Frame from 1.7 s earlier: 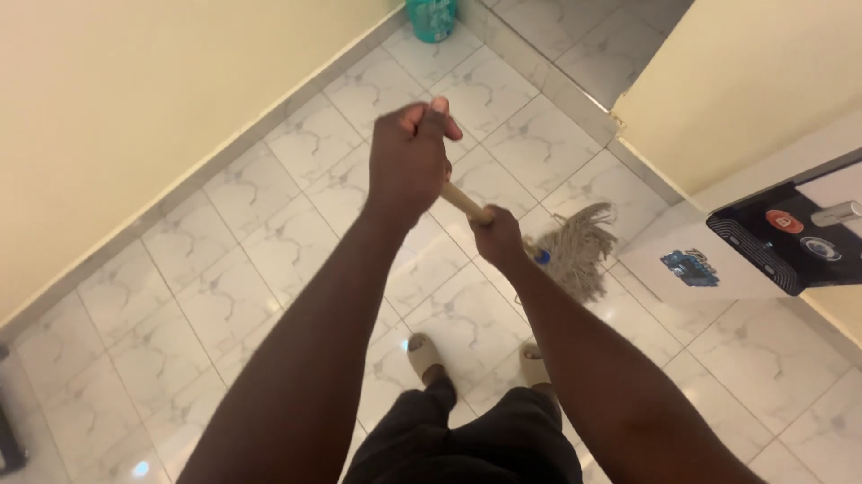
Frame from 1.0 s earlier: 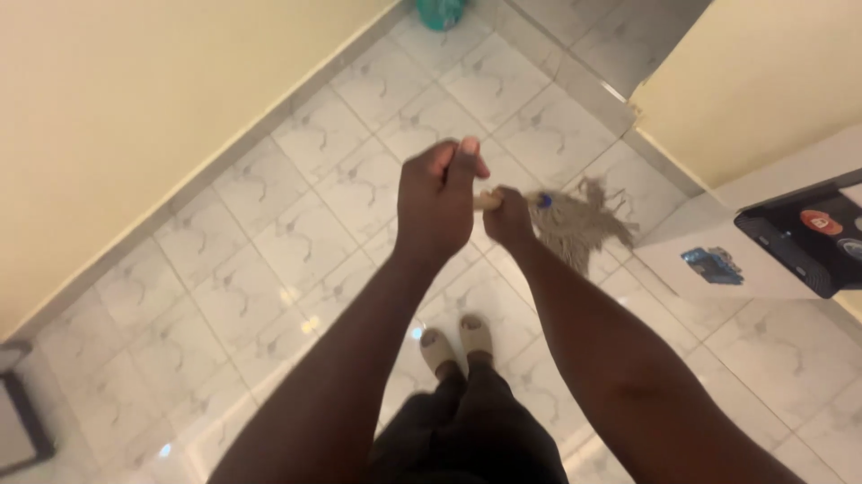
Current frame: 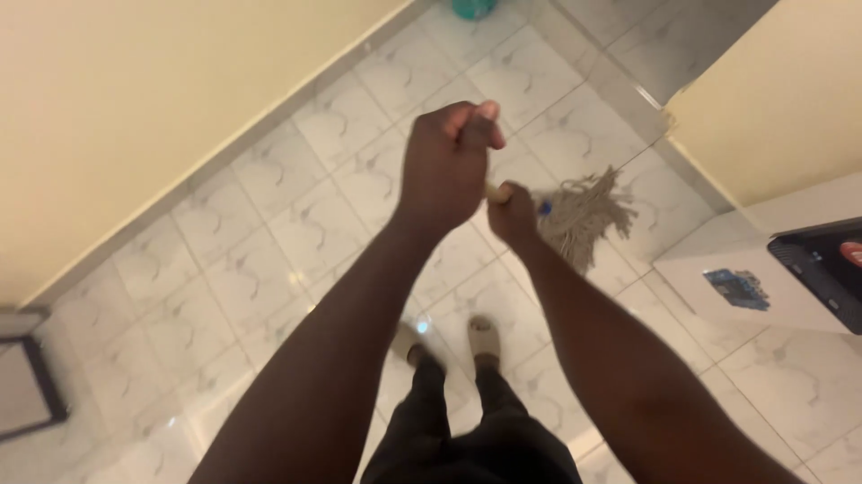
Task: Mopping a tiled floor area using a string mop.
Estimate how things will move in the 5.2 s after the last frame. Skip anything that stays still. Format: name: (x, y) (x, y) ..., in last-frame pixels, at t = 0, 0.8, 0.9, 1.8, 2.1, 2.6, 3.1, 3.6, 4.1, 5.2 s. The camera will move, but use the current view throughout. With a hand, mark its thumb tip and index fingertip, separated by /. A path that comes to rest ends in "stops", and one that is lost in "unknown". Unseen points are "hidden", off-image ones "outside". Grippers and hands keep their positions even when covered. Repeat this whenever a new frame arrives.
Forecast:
string mop with wooden handle: (545, 208) (545, 212) (536, 233) (500, 233) (499, 207) (488, 220) (460, 241) (453, 229) (543, 187) (666, 238)
left hand: (493, 105)/(492, 148) (501, 88)/(501, 134) (465, 62)/(471, 111) (430, 66)/(432, 122) (437, 104)/(439, 151) (448, 94)/(448, 143) (291, 113)/(322, 148) (218, 160)/(257, 185) (388, 161)/(406, 177) (599, 149)/(597, 188)
right hand: (493, 193)/(498, 201) (492, 189)/(495, 201) (473, 193)/(478, 204) (440, 195)/(446, 205) (450, 192)/(456, 202) (435, 201)/(439, 212) (395, 218)/(403, 225) (375, 230)/(381, 230) (477, 211)/(479, 209) (580, 214)/(587, 224)

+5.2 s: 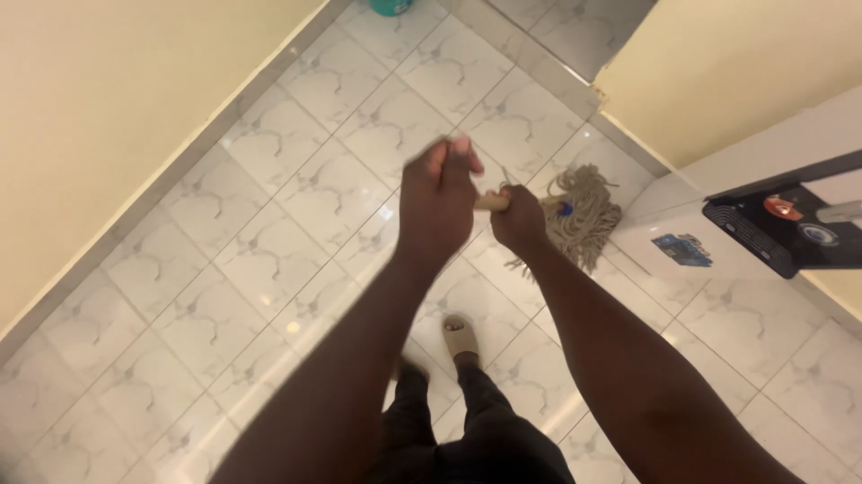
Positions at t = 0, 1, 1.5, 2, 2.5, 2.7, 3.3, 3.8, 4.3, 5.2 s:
string mop with wooden handle: (564, 208) (478, 236) (386, 235) (463, 259) (516, 290) (490, 285) (307, 217) (329, 244) (486, 297) (388, 237)
left hand: (463, 139)/(473, 177) (290, 160)/(319, 203) (179, 155)/(230, 195) (197, 159)/(233, 189) (301, 176)/(322, 204) (280, 167)/(302, 197) (30, 127)/(75, 166) outside/(43, 179) (283, 220)/(300, 243) (223, 187)/(251, 225)
right hand: (494, 194)/(503, 202) (405, 222)/(412, 228) (322, 237)/(336, 241) (359, 246)/(375, 248) (413, 258)/(426, 261) (404, 251)/(414, 257) (272, 211)/(282, 218) (263, 233)/(276, 236) (402, 279)/(413, 279) (343, 230)/(351, 231)

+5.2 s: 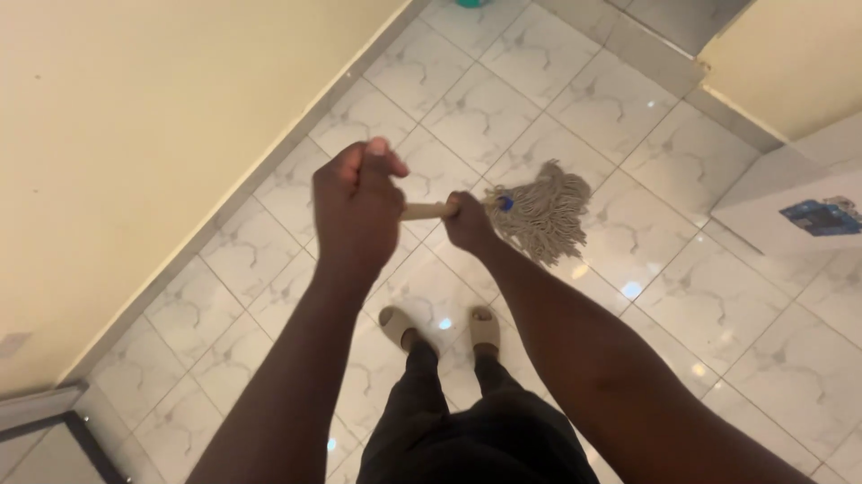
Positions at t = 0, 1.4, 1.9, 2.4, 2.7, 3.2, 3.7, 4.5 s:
string mop with wooden handle: (506, 203) (440, 164) (334, 84) (337, 60) (380, 53) (371, 39) (306, 14) (319, 25)
left hand: (382, 133)/(402, 175) (248, 87)/(276, 126) (149, 21)/(190, 60) outside outside outside outside outside
right hand: (442, 202)/(450, 203) (397, 175)/(401, 178) (321, 128)/(325, 126) (296, 99)/(306, 98) (335, 102)/(343, 97) (338, 91)/(343, 91) (291, 54)/(301, 58) (302, 56)/(310, 61)

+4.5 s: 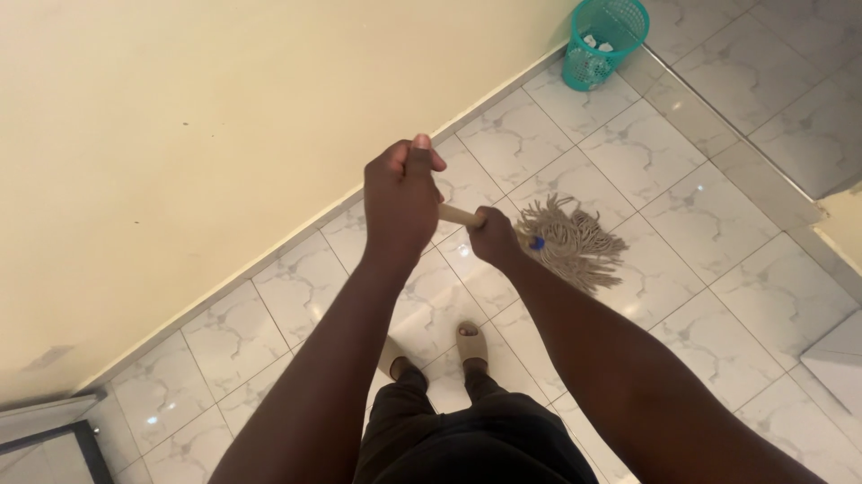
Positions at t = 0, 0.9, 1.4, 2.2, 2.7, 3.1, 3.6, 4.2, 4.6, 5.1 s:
string mop with wooden handle: (536, 243) (549, 290) (452, 210) (455, 243) (495, 225) (517, 212) (511, 212) (500, 225) (487, 227) (493, 250)
left hand: (419, 136)/(439, 173) (394, 167)/(412, 196) (357, 189)/(377, 224) (261, 207)/(292, 232) (384, 143)/(403, 178) (416, 142)/(425, 166) (452, 142)/(429, 154) (451, 91)/(474, 95) (506, 103)/(553, 114) (559, 162)/(602, 177)
right hand: (471, 221)/(476, 225) (467, 250)/(471, 256) (408, 220)/(419, 227) (380, 254)/(392, 252) (426, 222)/(434, 221) (427, 218)/(441, 203) (423, 208)/(432, 211) (416, 235)/(421, 234) (392, 254)/(391, 243) (410, 259)/(417, 254)

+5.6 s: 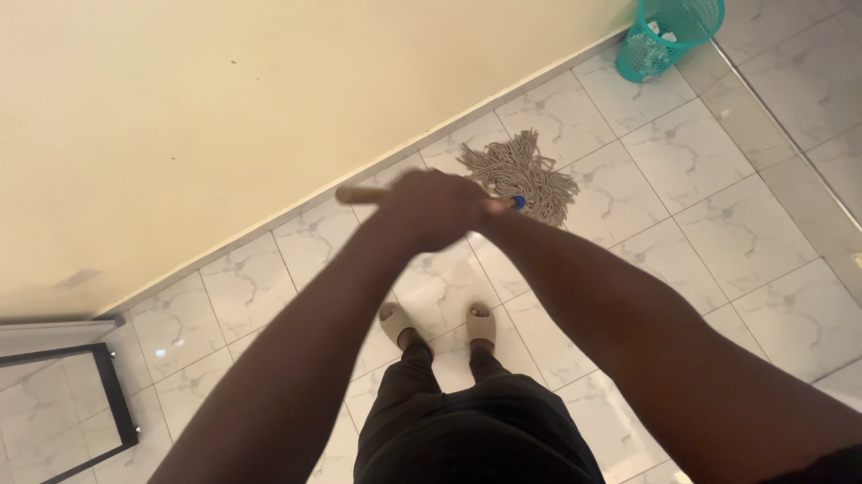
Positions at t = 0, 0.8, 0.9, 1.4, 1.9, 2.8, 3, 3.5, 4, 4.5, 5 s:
string mop with wooden handle: (519, 202) (531, 200) (539, 203) (540, 237) (403, 172) (317, 203) (304, 185) (294, 180) (255, 137) (291, 124) (288, 131)
left hand: (497, 206)/(471, 214) (346, 108)/(387, 138) (346, 100)/(384, 131) (328, 83)/(355, 114) outside/(204, 47) (368, 112)/(373, 141) (428, 188)/(427, 194) (429, 233)/(421, 234) (400, 220)/(390, 223) (395, 203)/(392, 214) (388, 213)/(387, 220)
right hand: (409, 205)/(423, 205) (430, 196)/(440, 201) (433, 193)/(445, 200) (427, 191)/(439, 199) (341, 141)/(348, 149) (358, 134)/(356, 112) (350, 160)/(366, 133) (360, 163)/(358, 166) (349, 132)/(339, 136) (261, 86)/(274, 118) (273, 116)/(282, 137)

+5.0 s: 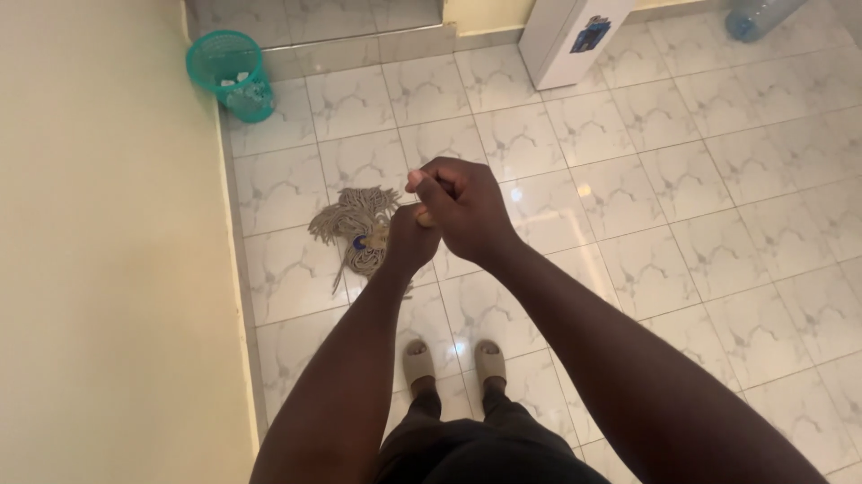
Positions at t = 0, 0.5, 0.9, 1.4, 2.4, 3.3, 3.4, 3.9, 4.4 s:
string mop with wooden handle: (361, 243) (360, 241) (346, 260) (324, 320) (365, 210) (458, 196) (491, 182) (595, 111) (500, 160)
left hand: (443, 209)/(442, 220) (443, 213)/(441, 225) (443, 201)/(435, 226) (430, 240)/(427, 253) (459, 186)/(454, 201) (509, 157)/(502, 175) (534, 148)/(527, 167) (639, 85)/(629, 94) (581, 132)/(572, 143)
right hand: (415, 175)/(415, 194) (425, 176)/(419, 189) (436, 149)/(427, 172) (426, 164)/(426, 197) (459, 111)/(460, 142) (542, 82)/(546, 113) (574, 74)/(577, 105) (665, 44)/(671, 77) (648, 26)/(642, 54)

